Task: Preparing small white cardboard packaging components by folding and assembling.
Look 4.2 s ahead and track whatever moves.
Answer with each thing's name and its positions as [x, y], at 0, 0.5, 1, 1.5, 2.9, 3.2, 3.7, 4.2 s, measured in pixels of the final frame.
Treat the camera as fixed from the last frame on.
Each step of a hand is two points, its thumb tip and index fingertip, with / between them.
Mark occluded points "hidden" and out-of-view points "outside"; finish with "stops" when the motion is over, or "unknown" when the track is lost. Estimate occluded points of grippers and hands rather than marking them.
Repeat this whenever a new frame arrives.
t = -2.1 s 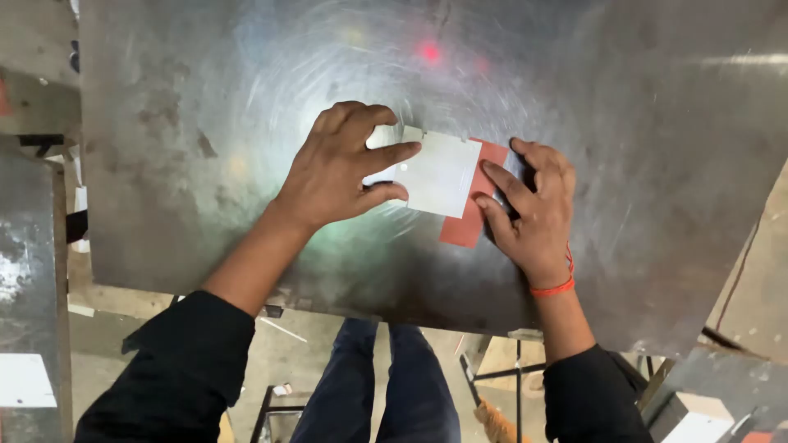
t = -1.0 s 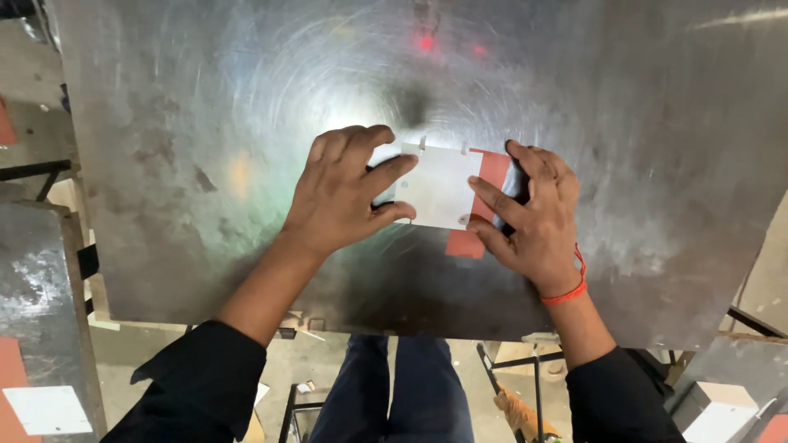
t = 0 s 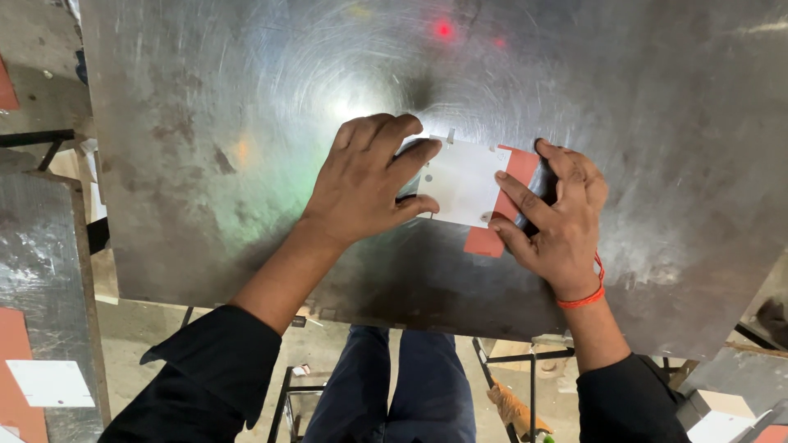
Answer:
right hand: [487, 222]/[501, 177] [488, 223]/[502, 180] [487, 222]/[502, 179] [486, 220]/[501, 179] [492, 207]/[498, 175] [510, 195]/[510, 165] [515, 195]/[522, 161] [510, 198]/[519, 159]

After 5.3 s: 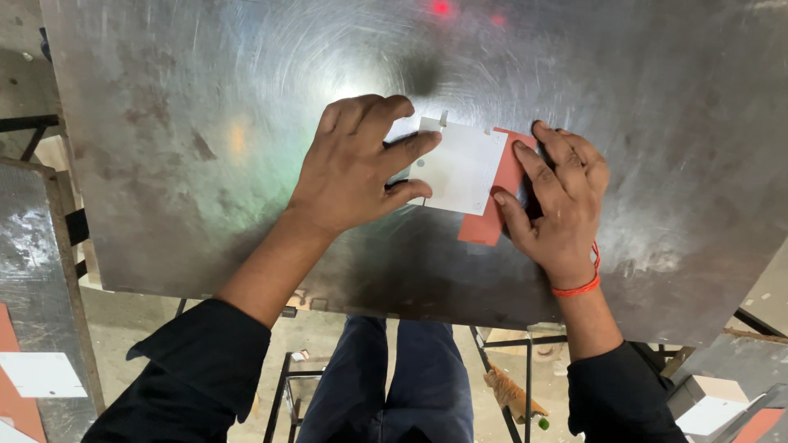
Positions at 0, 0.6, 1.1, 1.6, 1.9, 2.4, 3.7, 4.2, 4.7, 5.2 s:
white cardboard tag with hole and slits: [457, 166] [457, 167] [458, 165] [460, 165] [460, 166] [459, 168] [462, 153] [461, 162] [460, 205] [434, 349]
left hand: [427, 197]/[432, 139] [427, 198]/[432, 138] [428, 198]/[433, 139] [428, 198]/[434, 139] [430, 199]/[436, 138] [430, 202]/[434, 138] [430, 208]/[423, 103] [423, 210]/[422, 111] [416, 220]/[384, 149] [414, 408]/[407, 383]
right hand: [493, 190]/[519, 148] [495, 190]/[518, 149] [495, 189]/[520, 146] [495, 188]/[520, 145] [494, 188]/[521, 145] [508, 184]/[527, 143] [545, 153]/[572, 113] [534, 158]/[574, 115] [507, 213]/[573, 154] [440, 387]/[455, 348]

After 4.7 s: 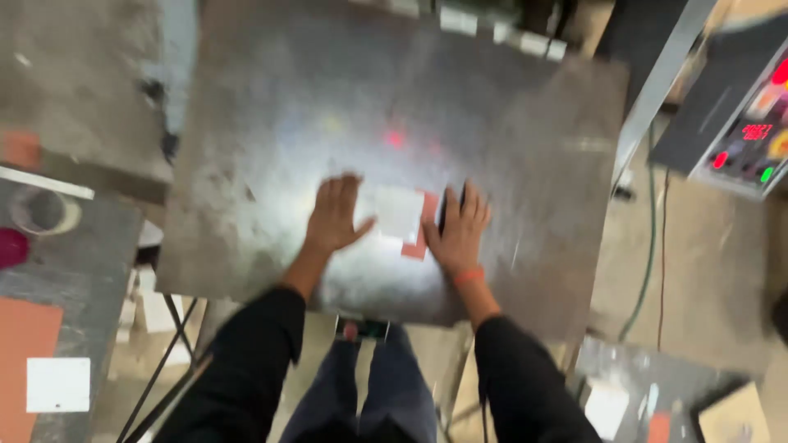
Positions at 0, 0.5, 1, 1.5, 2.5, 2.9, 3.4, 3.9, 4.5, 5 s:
white cardboard tag with hole and slits: [398, 212] [381, 303] [374, 315] outside outside outside outside outside outside outside
left hand: [374, 220]/[360, 178] [366, 360]/[362, 324] [362, 324]/[366, 327] outside outside outside outside outside outside outside
right hand: [423, 219]/[451, 188] [385, 340]/[394, 298] [387, 363]/[399, 328] outside outside outside outside outside outside outside

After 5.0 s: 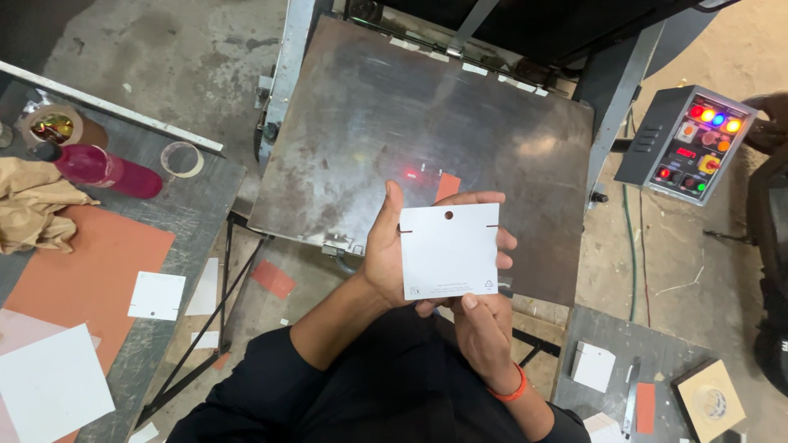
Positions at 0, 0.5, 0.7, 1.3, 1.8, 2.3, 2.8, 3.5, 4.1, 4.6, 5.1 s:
white cardboard tag with hole and slits: [449, 251] [449, 251] [451, 253] [451, 256] [452, 257] [468, 267] [464, 254] [461, 253] [459, 260] [470, 268] [470, 268]
left hand: [385, 178]/[498, 197] [386, 177]/[499, 199] [385, 176]/[502, 200] [381, 178]/[503, 202] [394, 244]/[460, 180] [456, 274]/[441, 199] [450, 267]/[426, 190] [443, 265]/[419, 192] [438, 271]/[414, 200] [449, 273]/[443, 199] [454, 272]/[449, 198]
right hand: [471, 295]/[433, 294] [471, 298]/[435, 294] [470, 300]/[436, 295] [468, 298]/[436, 295] [488, 281]/[462, 282] [516, 273]/[497, 288] [512, 288]/[495, 297] [500, 294]/[487, 303] [497, 297]/[486, 305] [518, 294]/[500, 302] [514, 293]/[497, 302]

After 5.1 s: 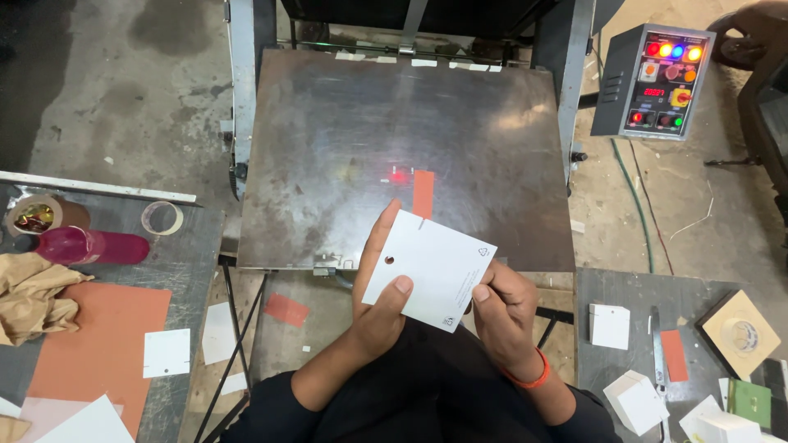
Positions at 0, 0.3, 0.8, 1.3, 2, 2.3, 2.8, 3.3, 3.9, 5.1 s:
white cardboard tag with hole and slits: [428, 271] [430, 269] [429, 265] [470, 244] [479, 239] [475, 238] [472, 236] [472, 239] [471, 239] [476, 245]
left hand: [407, 279]/[393, 207] [409, 277]/[394, 206] [404, 272]/[399, 202] [455, 221]/[474, 225] [469, 217]/[490, 217] [463, 215]/[485, 217] [460, 214]/[480, 219] [461, 219]/[480, 219] [460, 218]/[478, 218] [464, 224]/[483, 218]
right hand: [478, 285]/[464, 297] [480, 285]/[463, 297] [479, 284]/[461, 294] [480, 293]/[459, 285] stops

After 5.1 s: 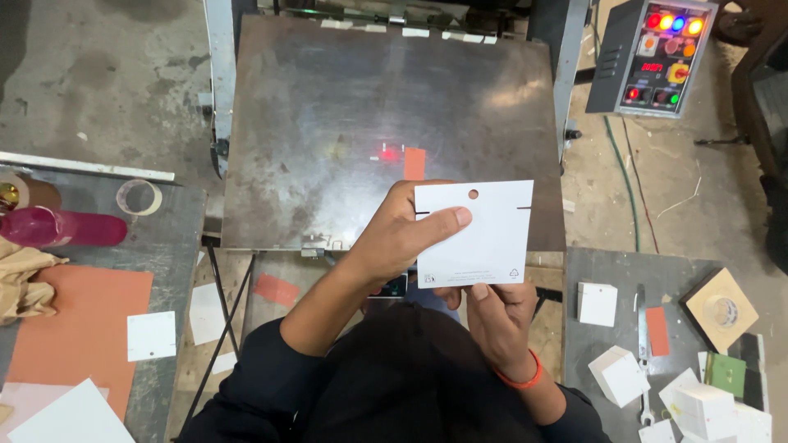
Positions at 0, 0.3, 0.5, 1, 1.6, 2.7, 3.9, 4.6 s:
white cardboard tag with hole and slits: [473, 234] [476, 242] [490, 260] [566, 350] outside outside [487, 275] [447, 228]
left hand: [460, 212]/[481, 206] [467, 221]/[486, 216] [484, 242]/[502, 240] [577, 348]/[585, 341] outside outside [478, 288]/[478, 286] [430, 233]/[427, 240]
right hand: [479, 283]/[455, 274] [482, 292]/[458, 287] [493, 310]/[468, 304] [551, 397]/[525, 384] outside outside [508, 302]/[494, 299] [475, 226]/[471, 228]

